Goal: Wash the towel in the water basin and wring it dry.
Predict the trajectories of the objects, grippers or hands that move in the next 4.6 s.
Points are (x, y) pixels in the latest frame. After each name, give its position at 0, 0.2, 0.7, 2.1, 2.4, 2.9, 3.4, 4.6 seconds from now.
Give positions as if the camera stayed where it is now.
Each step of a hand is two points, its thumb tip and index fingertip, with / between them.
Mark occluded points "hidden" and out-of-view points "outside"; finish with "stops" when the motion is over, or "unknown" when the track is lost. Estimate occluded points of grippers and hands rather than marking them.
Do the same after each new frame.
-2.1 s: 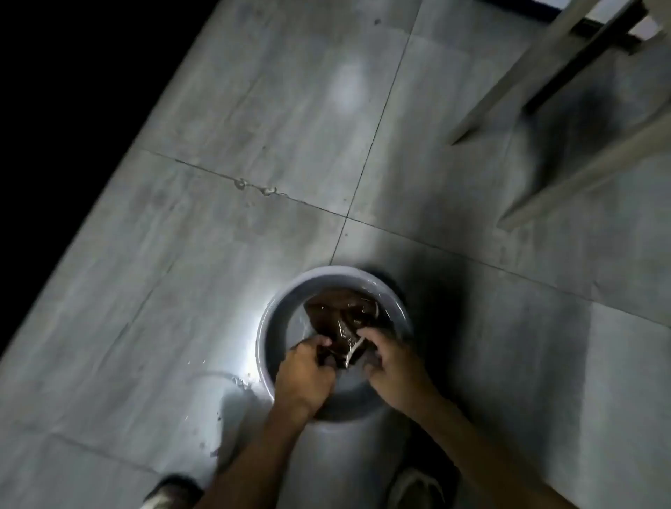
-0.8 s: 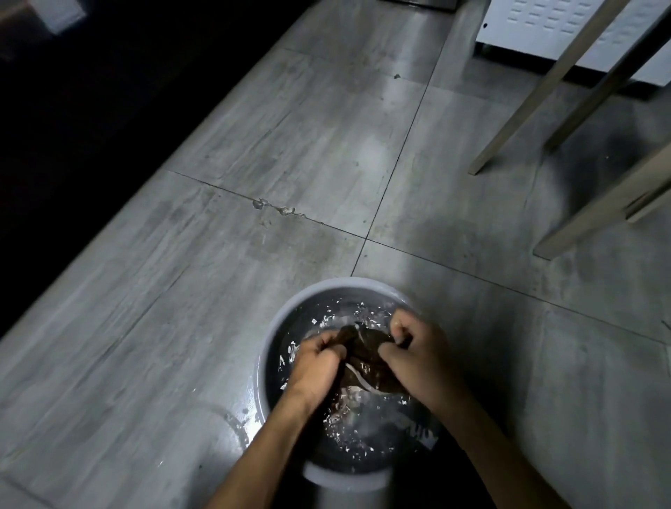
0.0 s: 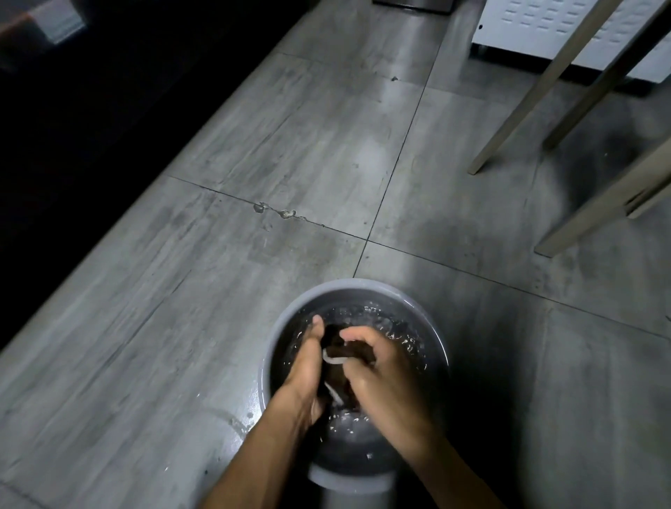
brown towel with white trim: (343, 367) (338, 360) (348, 352) (345, 356) (341, 361) (355, 351) (354, 353) (371, 349)
left hand: (324, 323)/(350, 345) (336, 342)/(350, 343) (349, 360)/(331, 333) (338, 348)/(336, 348) (337, 350)/(348, 353) (339, 345)/(333, 352) (349, 389)/(346, 327) (384, 399)/(390, 330)
right hand: (343, 363)/(332, 333) (319, 368)/(332, 318) (353, 359)/(363, 337) (360, 364)/(345, 357) (332, 352)/(328, 352) (358, 358)/(367, 366) (374, 371)/(364, 346) (386, 365)/(379, 329)

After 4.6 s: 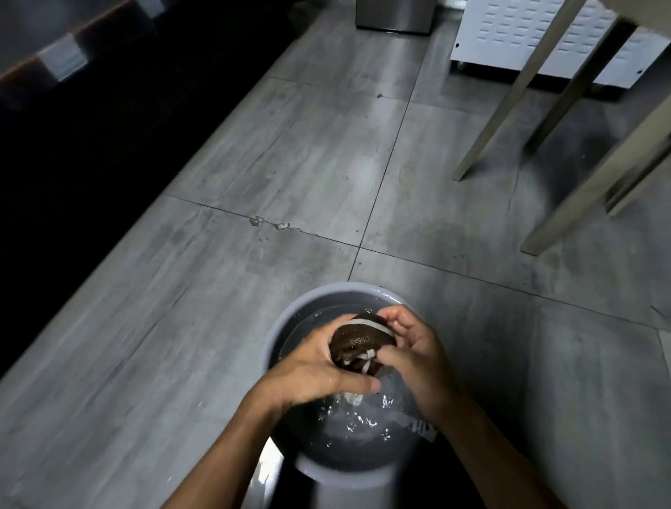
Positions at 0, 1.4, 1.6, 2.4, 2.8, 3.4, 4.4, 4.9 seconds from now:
brown towel with white trim: (362, 344) (361, 357) (358, 362) (355, 371) (366, 337) (371, 190) hidden hidden
left hand: (375, 391)/(379, 326) (346, 351)/(357, 336) (347, 365)/(356, 346) (353, 399)/(361, 394) (348, 348)/(375, 325) (346, 174)/(332, 135) unknown
right hand: (377, 359)/(368, 326) (352, 392)/(354, 374) (356, 367)/(352, 351) (370, 371)/(366, 366) (351, 367)/(362, 319) (392, 173)/(382, 163) unknown

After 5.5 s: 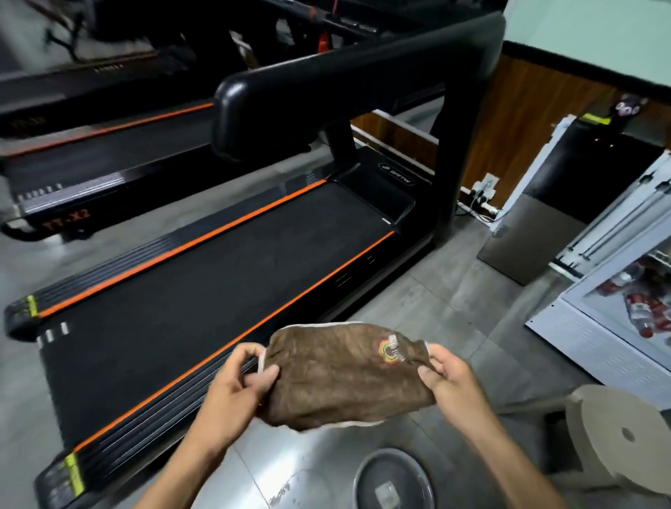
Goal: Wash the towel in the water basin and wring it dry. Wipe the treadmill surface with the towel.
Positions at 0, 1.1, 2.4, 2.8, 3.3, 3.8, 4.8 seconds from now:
brown towel with white trim: (344, 375) (149, 339) (189, 309) (201, 285) (260, 267) (296, 250) (295, 250)
left hand: (279, 371)/(272, 361) (56, 371)/(47, 356) (164, 303)/(167, 307) (191, 275)/(196, 278) (250, 268)/(248, 262) (278, 272)/(259, 257) (278, 272)/(259, 256)
right hand: (419, 372)/(409, 353) (219, 329)/(209, 318) (205, 289)/(204, 292) (201, 277)/(205, 277) (268, 260)/(263, 256) (297, 253)/(296, 249) (297, 253)/(295, 247)

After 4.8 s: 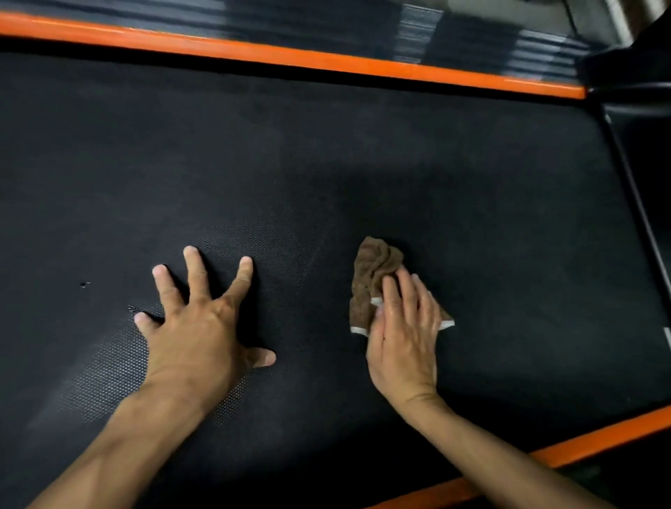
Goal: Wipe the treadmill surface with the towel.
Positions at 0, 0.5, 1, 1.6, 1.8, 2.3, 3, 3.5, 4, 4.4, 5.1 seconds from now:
brown towel with white trim: (383, 289) (383, 292) (393, 297) (523, 337) (603, 384) (549, 322) (488, 352) (480, 328) (490, 364) (475, 307) (499, 338)
left hand: (278, 351)/(249, 248) (279, 362)/(258, 256) (300, 378)/(266, 270) (465, 362)/(440, 270) (632, 367)/(629, 302) (604, 222)/(606, 234) (451, 391)/(454, 379) (459, 396)/(454, 355) (430, 326)/(444, 290) (428, 320)/(436, 294) (448, 316)/(443, 298)
right hand: (382, 310)/(389, 277) (383, 312)/(385, 274) (400, 302)/(391, 285) (551, 291)/(540, 295) (645, 318)/(634, 308) (635, 238)/(660, 238) (524, 393)/(522, 391) (503, 377)/(489, 355) (497, 372)/(491, 320) (480, 328)/(471, 303) (524, 320)/(527, 291)

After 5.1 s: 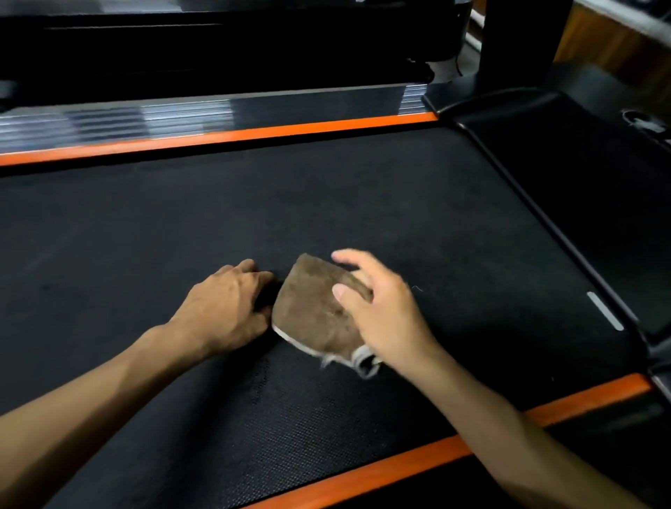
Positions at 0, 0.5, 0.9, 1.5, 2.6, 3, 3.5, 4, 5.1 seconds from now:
brown towel with white trim: (325, 312) (371, 289) (470, 275) (488, 240) (406, 176) (398, 152) (438, 145) (463, 157) (410, 182)
left hand: (278, 303)/(279, 289) (275, 308)/(282, 283) (279, 291)/(280, 283) (349, 254)/(332, 219) (361, 269)/(362, 204) stops
right hand: (344, 287)/(339, 258) (371, 316)/(353, 280) (451, 278)/(453, 245) (472, 241)/(468, 212) (416, 178)/(398, 160) (387, 159)/(378, 143) (431, 149)/(427, 137) (457, 163)/(446, 145) (425, 190)/(392, 176)

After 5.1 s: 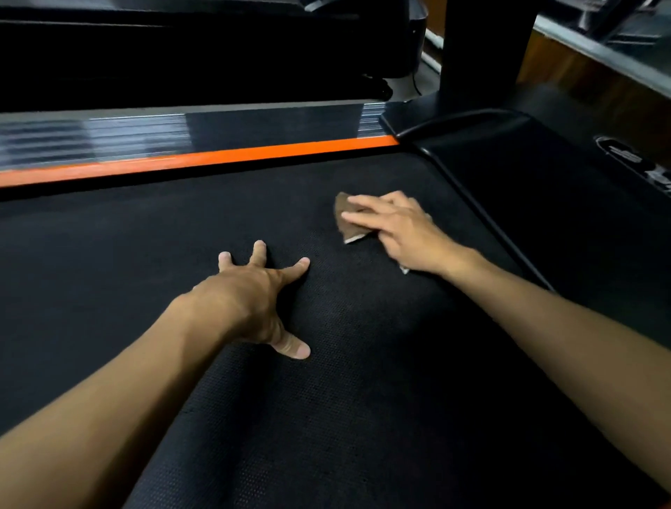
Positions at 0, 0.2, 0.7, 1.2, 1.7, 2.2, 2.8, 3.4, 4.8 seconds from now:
brown towel with white trim: (369, 222) (441, 193) (403, 265) (377, 346) (405, 307) (456, 247) (520, 311) (472, 262) outside
left hand: (306, 358)/(309, 258) (306, 357)/(308, 256) (306, 358)/(309, 257) (308, 358)/(308, 257) (311, 359)/(309, 257) (310, 358)/(308, 257) (313, 358)/(310, 259) (333, 363)/(345, 299) (352, 375)/(349, 303)
right hand: (388, 232)/(348, 216) (439, 206)/(425, 177) (438, 262)/(394, 244) (402, 352)/(349, 339) (416, 329)/(375, 302) (450, 256)/(432, 221) (523, 322)/(496, 281) (480, 274)/(449, 240) outside

